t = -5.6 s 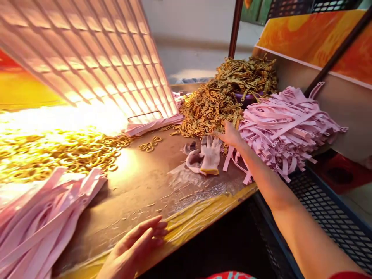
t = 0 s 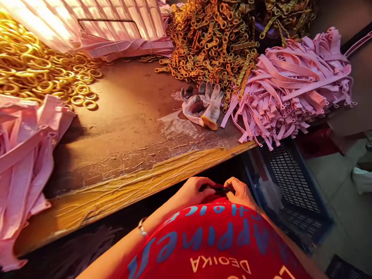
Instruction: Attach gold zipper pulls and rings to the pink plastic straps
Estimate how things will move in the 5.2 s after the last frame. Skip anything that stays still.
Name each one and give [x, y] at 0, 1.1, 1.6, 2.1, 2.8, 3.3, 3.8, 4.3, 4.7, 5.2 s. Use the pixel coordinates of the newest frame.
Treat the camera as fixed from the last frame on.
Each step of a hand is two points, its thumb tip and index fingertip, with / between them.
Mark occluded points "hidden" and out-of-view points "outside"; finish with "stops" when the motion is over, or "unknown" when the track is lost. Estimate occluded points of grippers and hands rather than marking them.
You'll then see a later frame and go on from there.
right hand: [229, 192]/[224, 189] [219, 201]/[217, 193] [220, 192]/[221, 190] [218, 190]/[218, 188] [197, 202]/[195, 198] [189, 213]/[184, 208] [187, 206]/[183, 196] [187, 201]/[185, 202] [184, 203]/[186, 203] [185, 202]/[186, 201]

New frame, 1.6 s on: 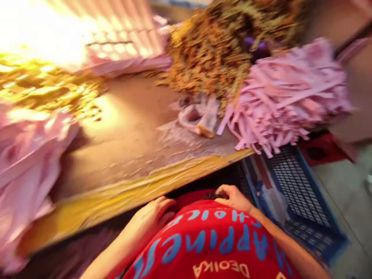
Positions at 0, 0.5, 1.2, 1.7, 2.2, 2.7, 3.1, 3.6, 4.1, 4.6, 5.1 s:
left hand: [173, 211]/[178, 209] [167, 211]/[173, 212] [177, 222]/[181, 211] [167, 228]/[171, 220] [173, 215]/[174, 208] [174, 212]/[170, 206] [175, 212]/[173, 205] [175, 217]/[178, 212] [177, 219]/[177, 213] [177, 218]/[174, 218] [176, 217]/[178, 216]
right hand: [214, 201]/[215, 199] [212, 199]/[213, 197] [188, 212]/[188, 208] [180, 223]/[176, 218] [178, 216]/[175, 205] [179, 210]/[178, 212] [177, 212]/[179, 213] [178, 212]/[180, 210] [178, 215]/[182, 214] [186, 205]/[179, 208] [192, 197]/[188, 200]

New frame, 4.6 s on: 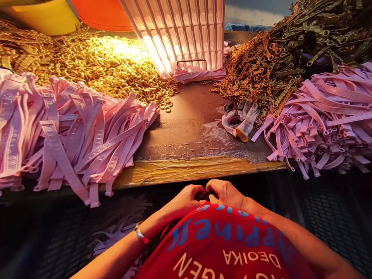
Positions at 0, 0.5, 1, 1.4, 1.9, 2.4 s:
left hand: [205, 202]/[201, 202] [204, 201]/[205, 201] [195, 200]/[200, 194] [199, 201]/[201, 198] [208, 193]/[210, 190] [208, 191]/[208, 191]
right hand: [213, 195]/[207, 195] [219, 189]/[215, 191] [209, 204]/[205, 192] [210, 197]/[206, 186] [214, 197]/[211, 186] [215, 196]/[214, 193]

